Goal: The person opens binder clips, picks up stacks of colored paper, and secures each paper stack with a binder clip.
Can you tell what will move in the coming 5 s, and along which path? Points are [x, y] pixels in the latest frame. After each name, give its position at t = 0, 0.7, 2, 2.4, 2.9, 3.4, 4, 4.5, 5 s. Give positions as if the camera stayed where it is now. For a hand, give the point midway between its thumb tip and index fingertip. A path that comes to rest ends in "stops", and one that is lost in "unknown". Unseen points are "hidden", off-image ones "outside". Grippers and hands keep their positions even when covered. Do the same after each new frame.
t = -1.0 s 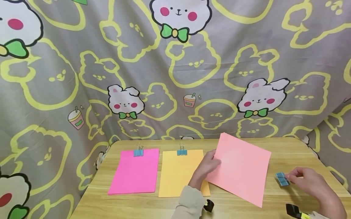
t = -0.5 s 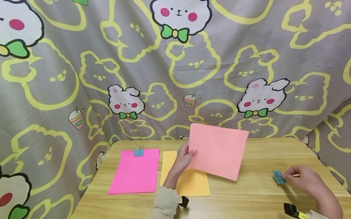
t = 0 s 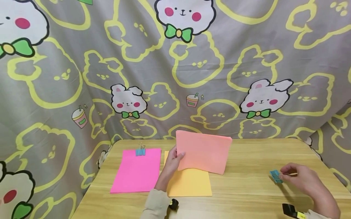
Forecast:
blue binder clip: hidden [277, 176] [274, 174] [273, 175] [270, 168] [266, 163] [267, 164] [257, 163] [252, 160]
left hand: [186, 150] [187, 157] [187, 157] [187, 158] [184, 155] [184, 155] [187, 159] stops

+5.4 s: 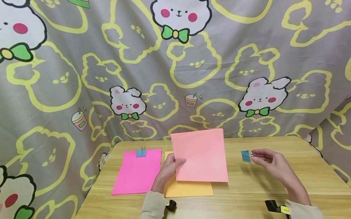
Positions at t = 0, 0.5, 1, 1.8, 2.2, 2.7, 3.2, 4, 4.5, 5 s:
light pink paper stack: [200, 156] [201, 156] [202, 156] [205, 159] [206, 159] [206, 159] [207, 156] [234, 174] [250, 175] [244, 172]
blue binder clip: [246, 156] [241, 155] [236, 155] [231, 157] [229, 158] [228, 158] [230, 156] [247, 155] [252, 151] [236, 149]
left hand: [187, 159] [188, 159] [189, 159] [191, 161] [192, 161] [192, 161] [193, 160] [205, 172] [215, 187] [190, 172]
right hand: [253, 155] [249, 154] [246, 154] [239, 156] [237, 156] [237, 156] [238, 154] [253, 148] [253, 143] [235, 143]

